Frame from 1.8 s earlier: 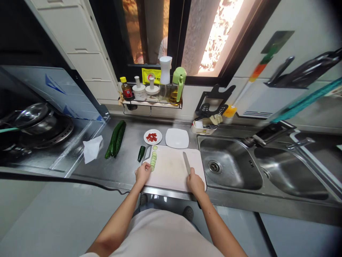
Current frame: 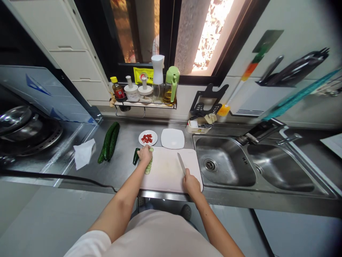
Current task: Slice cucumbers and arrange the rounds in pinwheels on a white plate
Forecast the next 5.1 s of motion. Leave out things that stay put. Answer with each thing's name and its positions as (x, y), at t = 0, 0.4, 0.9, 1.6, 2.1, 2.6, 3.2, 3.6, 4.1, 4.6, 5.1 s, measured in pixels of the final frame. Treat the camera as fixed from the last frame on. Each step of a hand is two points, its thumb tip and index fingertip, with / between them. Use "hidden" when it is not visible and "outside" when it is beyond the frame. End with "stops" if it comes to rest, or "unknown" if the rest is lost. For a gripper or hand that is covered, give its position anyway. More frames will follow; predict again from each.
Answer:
kitchen knife with black handle: (183, 167) (183, 167) (183, 167) (177, 176) (176, 178) (176, 177) (175, 176) (174, 175) stops
cucumber slice: (151, 149) (160, 156) (165, 163) stops
left hand: (150, 151)/(150, 149) (159, 155)/(160, 153) (165, 160)/(167, 159) (163, 161)/(161, 158) stops
right hand: (186, 177)/(185, 173) (186, 177)/(185, 173) (186, 177)/(185, 173) (184, 185)/(181, 180) (184, 188)/(181, 183) (184, 187)/(180, 182) (183, 186)/(178, 180) (182, 184)/(177, 179) (181, 182)/(176, 177) (182, 184)/(178, 180) (182, 182)/(177, 177)

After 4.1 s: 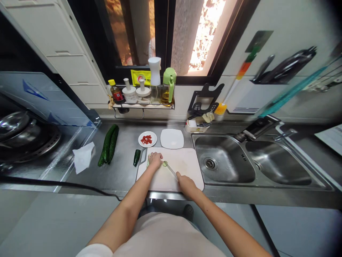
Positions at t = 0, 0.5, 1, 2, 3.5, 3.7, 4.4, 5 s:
kitchen knife with black handle: (174, 173) (175, 174) (174, 173) (175, 170) (178, 173) (182, 173) stops
left hand: (163, 161)/(162, 158) (162, 161)/(162, 159) (163, 161)/(161, 159) (163, 161)/(161, 159) (163, 162)/(162, 160) (165, 163)/(163, 160) (164, 161)/(165, 162) (165, 165)/(168, 166)
right hand: (182, 181)/(177, 177) (183, 183)/(179, 180) (183, 181)/(178, 177) (184, 177)/(179, 174) (184, 180)/(182, 178) stops

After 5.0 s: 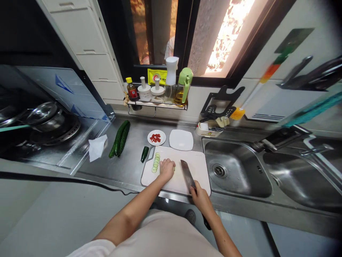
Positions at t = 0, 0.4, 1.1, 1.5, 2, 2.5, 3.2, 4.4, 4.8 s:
kitchen knife with black handle: (189, 178) (188, 178) (188, 175) (194, 172) (203, 171) stops
white square plate: (181, 140) (181, 140) (181, 140) (181, 140) (181, 140) (181, 140) (181, 140) (182, 139) (183, 153)
cucumber slice: (174, 168) (174, 169) (155, 172) (154, 172) (155, 172) hidden hidden hidden hidden
left hand: (172, 166)/(175, 167) (171, 169)/(173, 169) (153, 171)/(153, 169) (151, 172)/(152, 169) (153, 172)/(154, 170) (160, 170)/(161, 169) (168, 154)/(168, 150) (170, 147)/(170, 147) (167, 164)/(167, 163)
right hand: (192, 187)/(190, 182) (191, 186)/(190, 182) (192, 183)/(190, 180) (196, 180)/(195, 178) (204, 173)/(202, 174) (203, 173)/(207, 176) (202, 174)/(206, 179) unknown

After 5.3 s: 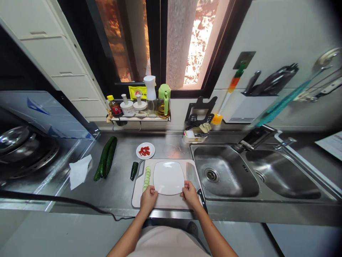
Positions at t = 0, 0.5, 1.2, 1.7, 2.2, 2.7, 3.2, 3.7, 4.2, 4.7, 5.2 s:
cucumber slice: (144, 190) (144, 190) (144, 190) (144, 190) (145, 189) (149, 184) (161, 181) (163, 178) (165, 177) (166, 177) (167, 175)
left hand: (155, 192)/(155, 190) (155, 191)/(155, 189) (155, 191)/(154, 189) (142, 193)/(141, 191) (144, 191)/(142, 190) (149, 183)/(147, 182) (161, 180)/(159, 175) (161, 173)/(164, 180) (165, 175)/(162, 173) (167, 174)/(162, 170) (168, 172)/(164, 166)
right hand: (183, 188)/(183, 183) (182, 189)/(183, 183) (182, 188)/(182, 182) (183, 186)/(185, 179) (184, 188)/(183, 180) (181, 181)/(181, 175) (164, 179)/(162, 178) (168, 175)/(167, 177) (168, 176)/(167, 177) stops

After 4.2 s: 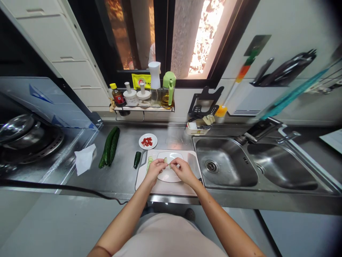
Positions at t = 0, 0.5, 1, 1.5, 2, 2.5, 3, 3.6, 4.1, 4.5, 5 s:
cucumber slice: (168, 166) (169, 166) (170, 164) (170, 158) stops
left hand: (168, 164)/(165, 162) (170, 163)/(165, 159) (171, 161)/(167, 156) (170, 157)/(168, 153) stops
right hand: (171, 164)/(170, 166) (172, 166)/(172, 168) (173, 165)/(172, 166) (174, 161)/(172, 163) (173, 159)/(173, 158) stops

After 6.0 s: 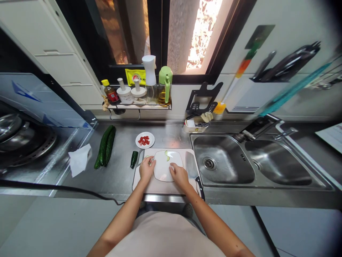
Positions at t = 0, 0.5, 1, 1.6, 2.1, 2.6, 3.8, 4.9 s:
cucumber slice: (146, 174) (146, 174) (146, 174) (161, 169) (163, 169) (167, 170) (167, 170) (167, 154)
left hand: (154, 160)/(153, 157) (144, 174)/(141, 173) (144, 175)/(144, 175) (160, 169)/(157, 168) (160, 165)/(164, 170) (166, 170)/(165, 163) (166, 167)/(162, 164) (164, 156)/(165, 154)
right hand: (171, 167)/(171, 164) (174, 171)/(173, 168) (175, 173)/(173, 170) (166, 169)/(165, 165) (167, 166)/(166, 168) (169, 168)/(169, 170) (169, 166)/(169, 167) (171, 153)/(170, 153)

